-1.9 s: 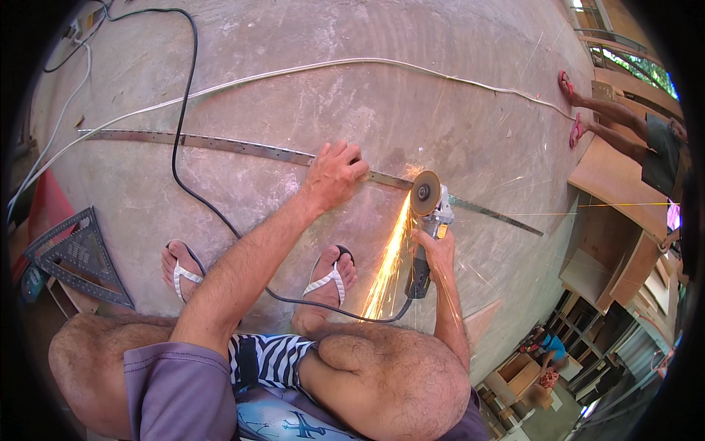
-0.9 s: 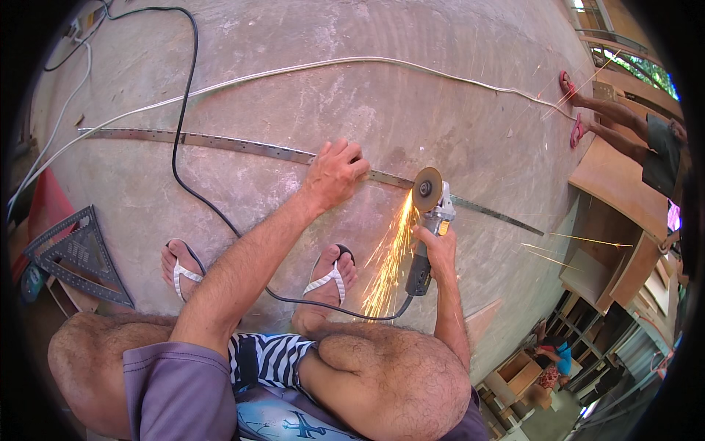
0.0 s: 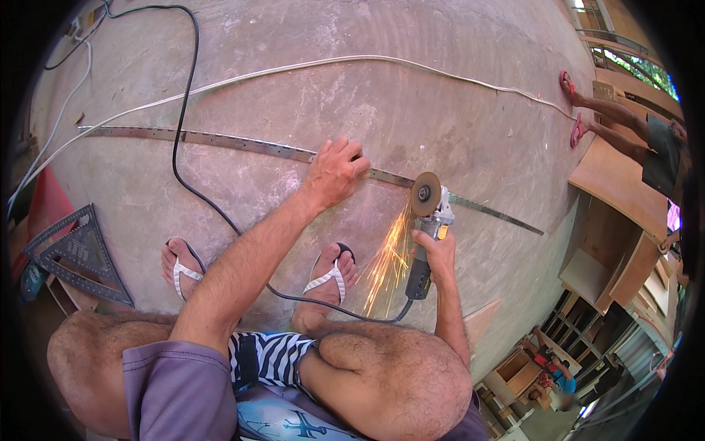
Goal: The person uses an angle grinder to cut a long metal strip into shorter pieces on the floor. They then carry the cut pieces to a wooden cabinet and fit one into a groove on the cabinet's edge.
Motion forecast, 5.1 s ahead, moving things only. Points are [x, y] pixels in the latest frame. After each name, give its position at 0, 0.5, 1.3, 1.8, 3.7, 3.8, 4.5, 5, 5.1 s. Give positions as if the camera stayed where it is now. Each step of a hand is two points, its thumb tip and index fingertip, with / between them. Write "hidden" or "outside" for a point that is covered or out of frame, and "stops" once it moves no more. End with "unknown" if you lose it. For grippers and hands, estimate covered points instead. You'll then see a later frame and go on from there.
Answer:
angle grinder: [428, 227] [440, 263] [420, 291] [423, 261] [422, 237] stops
long metal hinge strip: [289, 152] [293, 154] [293, 181] [296, 157] [290, 156] stops
left hand: [364, 175]/[363, 169] [352, 172]/[353, 159] [337, 195]/[345, 184] [339, 177]/[372, 176] [355, 183]/[373, 182] stops
right hand: [415, 233]/[424, 227] [426, 264]/[432, 262] [409, 290]/[411, 288] [409, 260]/[417, 254] [407, 241]/[419, 233] stops

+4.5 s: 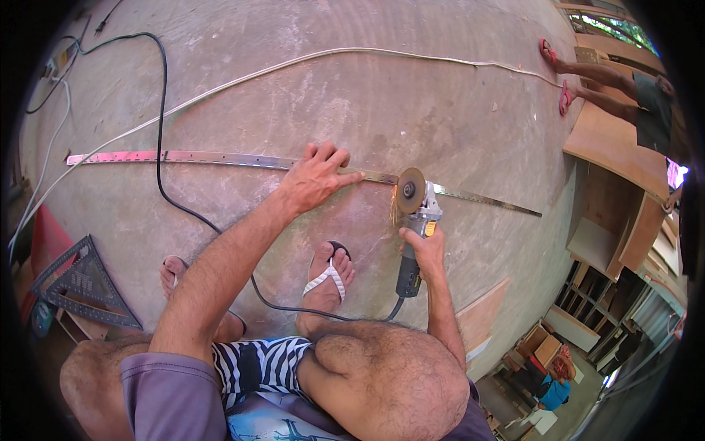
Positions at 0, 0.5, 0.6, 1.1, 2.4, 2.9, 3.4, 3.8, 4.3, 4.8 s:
angle grinder: [418, 226] [418, 224] [417, 223] [417, 223] [419, 220] [423, 222] [437, 249] [432, 269] [417, 251] [421, 254]
long metal hinge strip: [270, 162] [269, 162] [268, 161] [268, 161] [267, 162] [265, 161] [257, 160] [264, 161] [262, 175] [257, 172]
left hand: [334, 176]/[360, 176] [338, 178]/[362, 177] [338, 178]/[362, 177] [337, 177]/[362, 176] [339, 179]/[362, 177] [336, 181]/[361, 177] [328, 174]/[335, 157] [326, 170]/[324, 161] [353, 194]/[351, 182] [365, 194]/[359, 186]
right hand: [402, 231]/[413, 221] [402, 228]/[414, 218] [403, 228]/[414, 218] [402, 228]/[413, 218] [405, 224]/[414, 216] [408, 225]/[419, 219] [452, 248]/[428, 240] [440, 268]/[423, 258] [403, 253]/[412, 245] [406, 257]/[419, 248]

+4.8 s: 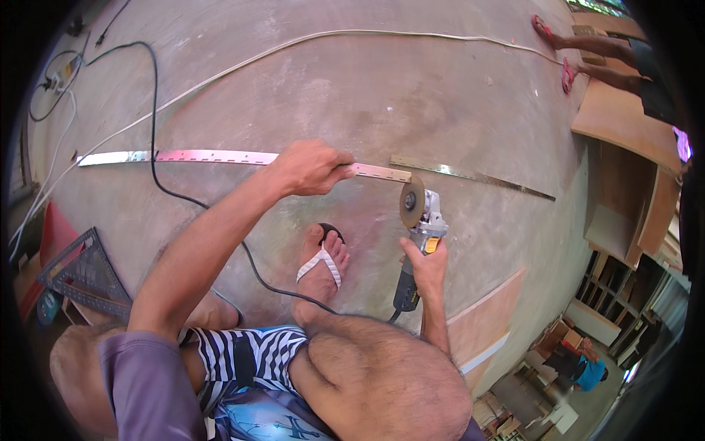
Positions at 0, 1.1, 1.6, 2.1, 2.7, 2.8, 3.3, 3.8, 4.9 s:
angle grinder: [420, 237] [425, 233] [435, 232] [437, 229] [452, 206] [453, 206] [440, 246] [437, 249] [434, 228]
long metal hinge strip: [242, 158] [236, 158] [237, 158] [234, 159] [220, 167] [221, 166] [231, 159] [241, 158] [237, 161]
left hand: [351, 173]/[346, 166] [350, 177]/[345, 170] [347, 178]/[346, 169] [350, 181]/[348, 171] [346, 193]/[339, 185] [347, 193]/[340, 184] [348, 178]/[345, 170] stops
right hand: [402, 240]/[418, 231] [409, 237]/[423, 229] [418, 238]/[432, 227] [422, 237]/[435, 224] [447, 227]/[452, 200] [447, 228]/[451, 202] [425, 255]/[437, 242] [420, 258]/[448, 243] [420, 243]/[451, 227]

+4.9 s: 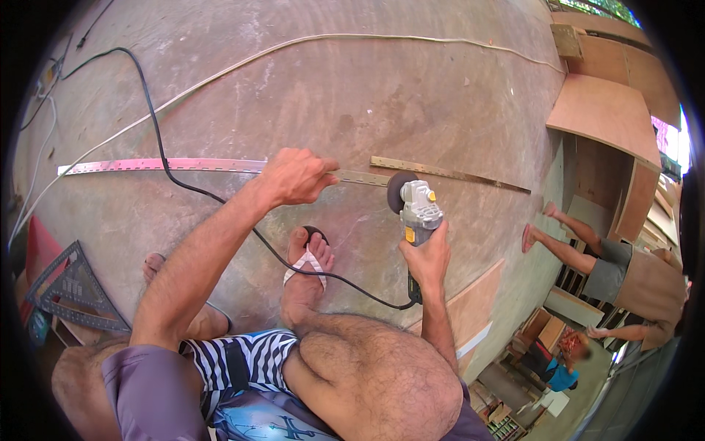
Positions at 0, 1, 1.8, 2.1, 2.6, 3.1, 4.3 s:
angle grinder: [418, 225] [416, 233] [408, 240] [407, 244] [409, 242] [422, 242] [419, 246]
left hand: [331, 180]/[328, 170] [332, 180]/[328, 170] [342, 182]/[336, 173] stops
right hand: [404, 240]/[433, 223] [401, 240]/[420, 224] [397, 248]/[399, 238] [399, 254]/[398, 243] [400, 251]/[400, 241] [406, 252]/[432, 236] [409, 255]/[411, 242]

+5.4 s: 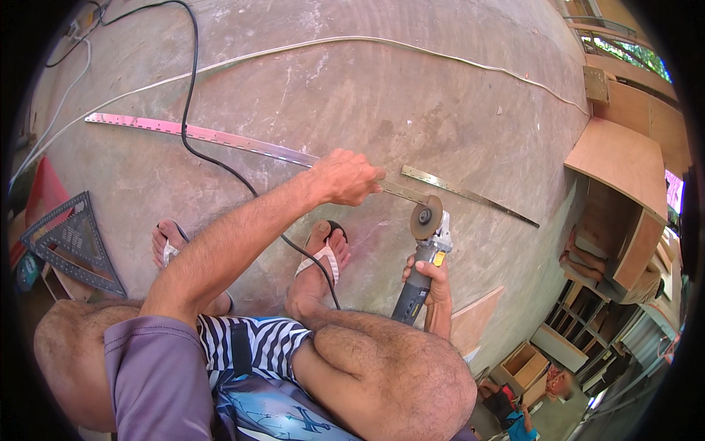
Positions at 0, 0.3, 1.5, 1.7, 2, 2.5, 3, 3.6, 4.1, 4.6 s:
left hand: [374, 191]/[370, 181] [377, 191]/[372, 179] [381, 183]/[357, 181] [380, 183]/[355, 181] [381, 183]/[357, 182] [380, 184]/[356, 184] [378, 185]/[356, 182] [379, 185]/[358, 183] [381, 187]/[359, 183] [391, 186]/[371, 181]
right hand: [417, 264]/[417, 247] [415, 267]/[414, 254] [410, 267]/[435, 255] [413, 266]/[442, 257] [415, 265]/[445, 257] [416, 262]/[446, 254] [416, 262]/[434, 253] [412, 271]/[413, 253] [410, 272]/[409, 261] [410, 266]/[407, 258]

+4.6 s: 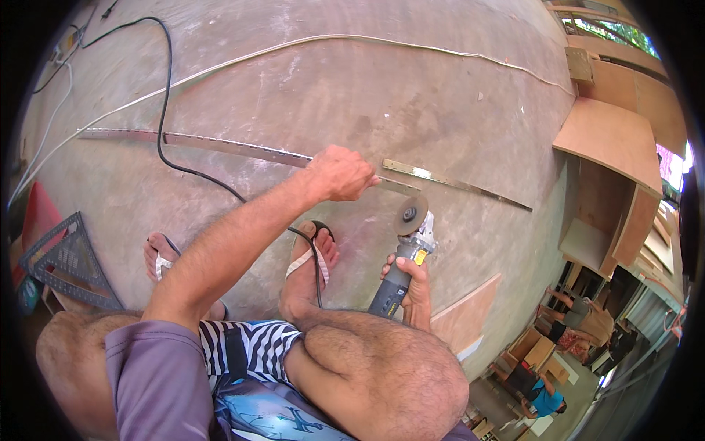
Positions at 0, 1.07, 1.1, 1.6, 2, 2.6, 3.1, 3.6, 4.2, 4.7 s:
angle grinder: [408, 252] [432, 254] [432, 255] [425, 256] [428, 256] [398, 251] [390, 238] [388, 242] stops
long metal hinge strip: [247, 150] [254, 158] [255, 158] [252, 160] [243, 133] [271, 121] [300, 106] [297, 103] [300, 105] [314, 102]
left hand: [373, 181]/[353, 178] [385, 195]/[368, 188] [385, 195]/[368, 188] [381, 195]/[362, 189] [353, 155]/[346, 143] [326, 131]/[322, 123] [336, 108]/[309, 117] [338, 99]/[300, 117] [352, 135]/[300, 119] [371, 118]/[334, 118]
right hand: [400, 260]/[397, 252] [425, 261]/[423, 251] [425, 261]/[423, 251] [418, 264]/[416, 255] [443, 258]/[422, 244] [409, 267]/[382, 239] [397, 257]/[373, 228] stops

